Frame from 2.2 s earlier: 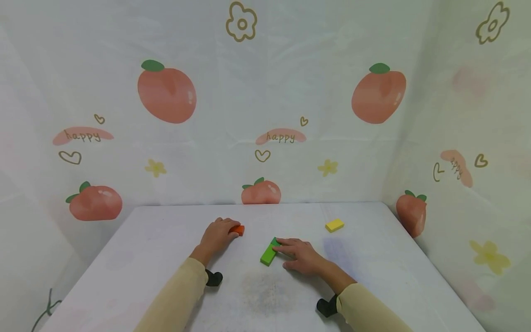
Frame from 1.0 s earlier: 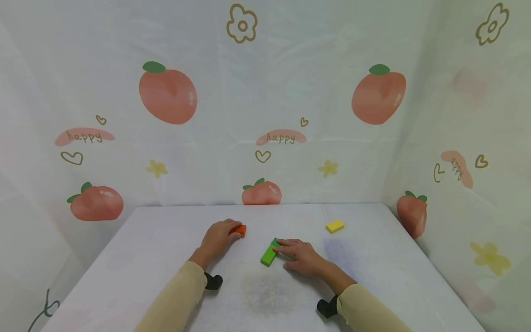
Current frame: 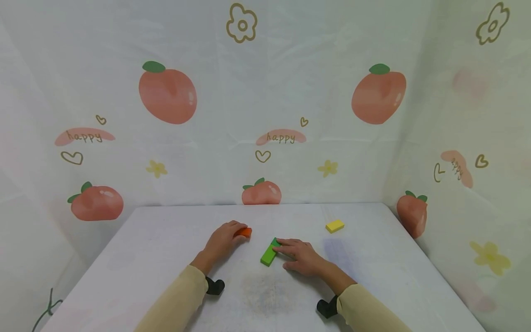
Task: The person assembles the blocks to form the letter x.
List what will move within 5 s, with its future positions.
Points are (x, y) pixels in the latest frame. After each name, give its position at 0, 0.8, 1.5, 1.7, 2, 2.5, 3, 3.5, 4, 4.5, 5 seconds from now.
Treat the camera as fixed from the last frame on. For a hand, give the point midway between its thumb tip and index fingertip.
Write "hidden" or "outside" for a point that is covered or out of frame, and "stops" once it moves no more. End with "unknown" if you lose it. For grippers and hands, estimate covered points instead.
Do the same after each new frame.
orange wooden block: (244, 232) (252, 235) (259, 237) (261, 237) (262, 238) (264, 239) stops
left hand: (244, 235) (252, 237) (259, 238) (260, 239) (262, 240) (264, 241) (264, 241) (267, 241) (267, 240) (267, 245) (269, 250)

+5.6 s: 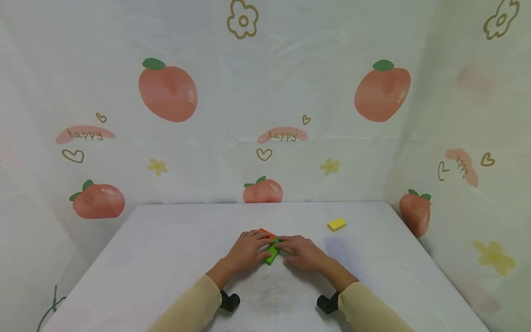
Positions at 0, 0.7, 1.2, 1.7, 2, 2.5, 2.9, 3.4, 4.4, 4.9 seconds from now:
right hand: (277, 255) (289, 247) (297, 245) (304, 241) (307, 240) (311, 238) (320, 233) (328, 229) stops

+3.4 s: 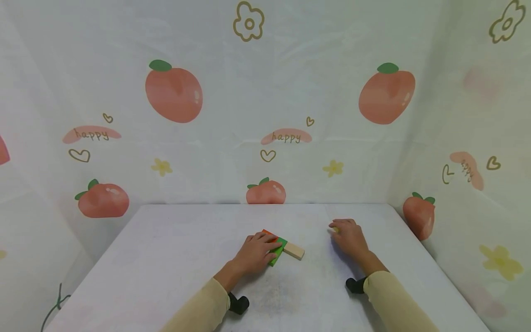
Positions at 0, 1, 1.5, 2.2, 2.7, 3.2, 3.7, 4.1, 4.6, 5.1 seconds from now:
yellow wooden block: (335, 229) (337, 227) (338, 228) (333, 229) (329, 230) (323, 228) (316, 226) (311, 225) (307, 229) (303, 233)
right hand: (331, 231) (333, 230) (332, 233) (327, 234) (322, 236) (318, 234) (310, 231) (305, 231) (300, 234) (297, 238)

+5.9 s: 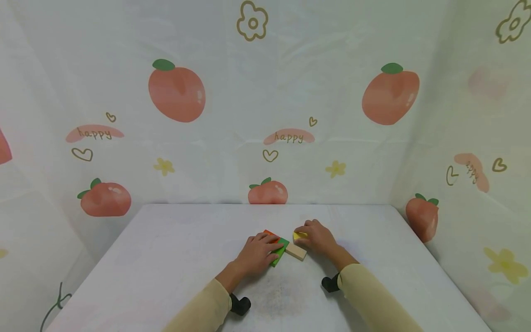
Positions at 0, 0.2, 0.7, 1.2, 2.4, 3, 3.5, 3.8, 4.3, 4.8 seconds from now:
yellow wooden block: (300, 235) (299, 235) (295, 235) (293, 236) (289, 236) stops

